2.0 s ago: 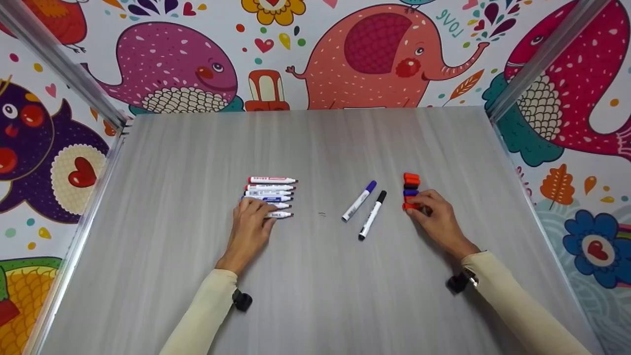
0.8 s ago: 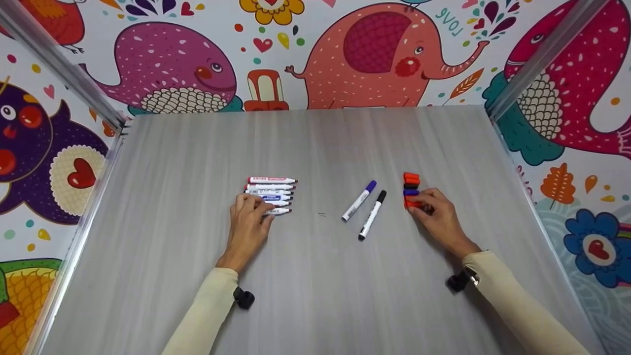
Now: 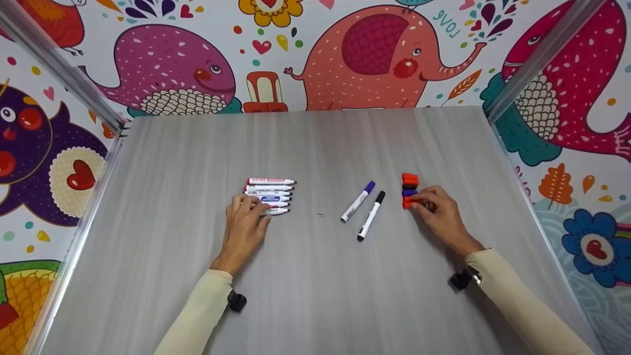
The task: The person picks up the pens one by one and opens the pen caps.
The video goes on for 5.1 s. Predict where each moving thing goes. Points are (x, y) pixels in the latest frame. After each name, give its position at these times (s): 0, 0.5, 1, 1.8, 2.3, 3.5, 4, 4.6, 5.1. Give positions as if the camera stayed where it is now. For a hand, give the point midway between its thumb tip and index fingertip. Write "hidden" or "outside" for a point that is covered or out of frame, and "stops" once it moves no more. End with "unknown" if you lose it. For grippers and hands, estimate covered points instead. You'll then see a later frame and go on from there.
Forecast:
white marker with blue tip: (355, 205) (355, 205) (355, 205) (355, 205) (355, 205) (354, 205) (355, 213) (354, 219) (349, 223)
blue marker cap: (370, 186) (370, 186) (370, 186) (370, 186) (370, 186) (369, 187) (370, 189) (368, 194) (372, 206)
left hand: (270, 216) (280, 217) (295, 220) (320, 221) (333, 221) (347, 220) (350, 226) (354, 231) (348, 234)
right hand: (411, 208) (408, 199) (401, 195) (380, 195) (370, 193) (366, 191) (366, 194) (362, 200) (362, 215)

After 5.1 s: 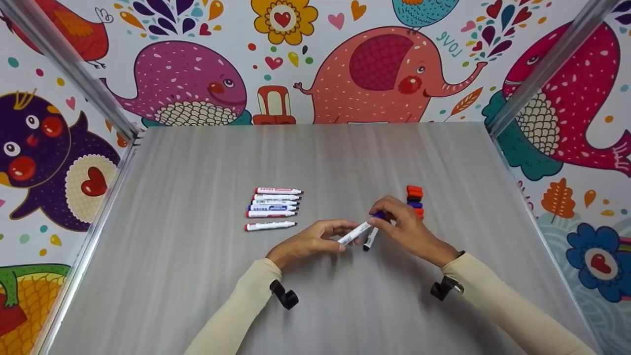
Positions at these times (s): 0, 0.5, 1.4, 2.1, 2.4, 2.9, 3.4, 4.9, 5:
white marker with blue tip: (355, 233) (348, 232) (351, 236) (347, 239) (347, 241) (334, 234) (324, 229) (295, 234) (293, 235)
blue marker cap: (378, 216) (376, 228) (377, 233) hidden hidden hidden (401, 212) (399, 221) (400, 223)
left hand: (355, 243) (355, 241) (364, 244) (361, 247) (360, 248) (340, 241) (333, 235) (302, 239) (300, 241)
right hand: (369, 225) (361, 237) (363, 243) (359, 247) (359, 248) (387, 219) (392, 219) (394, 228) (394, 230)

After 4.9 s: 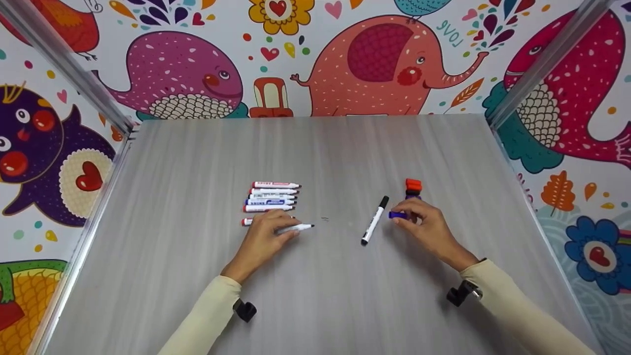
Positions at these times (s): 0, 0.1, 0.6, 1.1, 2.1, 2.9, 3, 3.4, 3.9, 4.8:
white marker with red end: (253, 222) (253, 222) (253, 222) (253, 222) (253, 222) (277, 212) (277, 212) (271, 216) stops
white marker with blue tip: (293, 229) (291, 230) (279, 235) (274, 236) (273, 231) (274, 226) (274, 226) (275, 225) (267, 225) (267, 225)
blue marker cap: (397, 215) (398, 217) (401, 224) (405, 226) (415, 220) (417, 218) stops
left hand: (300, 234) (297, 235) (287, 239) (283, 240) (280, 235) (280, 230) (279, 230) (280, 229) (293, 234) (325, 239)
right hand: (392, 222) (393, 224) (395, 230) (399, 231) (409, 225) (411, 222) (411, 222) (412, 221) (408, 220) (390, 214)

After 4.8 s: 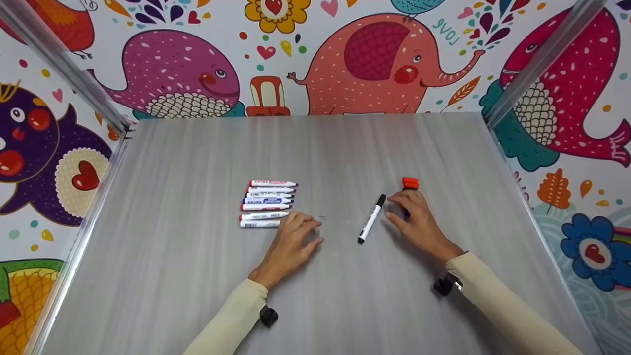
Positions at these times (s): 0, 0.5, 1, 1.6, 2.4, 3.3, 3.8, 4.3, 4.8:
white marker with black tip: (370, 223) (370, 223) (370, 223) (370, 223) (369, 233) (350, 241) (344, 240) (338, 239) (338, 238)
black marker cap: (381, 200) (381, 200) (381, 200) (381, 200) (379, 206) (371, 215) (366, 229) (366, 234) (365, 234)
left hand: (322, 237) (338, 239) (352, 240) (361, 240) (365, 248) (356, 245) (348, 248) stops
right hand: (387, 213) (382, 209) (380, 208) (379, 208) (376, 212) (368, 220) (357, 235) (354, 242) (351, 244)

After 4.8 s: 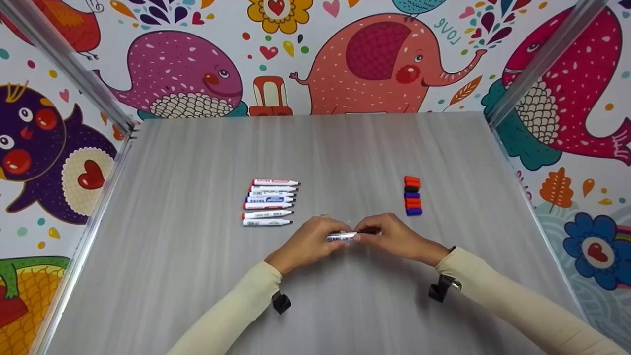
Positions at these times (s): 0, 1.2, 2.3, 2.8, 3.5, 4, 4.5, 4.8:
white marker with black tip: (340, 237) (340, 241) (339, 241) (321, 231) (301, 235) (288, 237) (277, 233) (274, 232)
black marker cap: (367, 233) hidden hidden (385, 217) (398, 216) (404, 221) (413, 216) (416, 218)
left hand: (351, 244) (351, 247) (347, 246) (327, 237) (307, 241) (292, 242) (280, 238) (276, 236)
right hand: (352, 242) (352, 249) (350, 251) (378, 225) (391, 224) (398, 228) (410, 221) (412, 223)

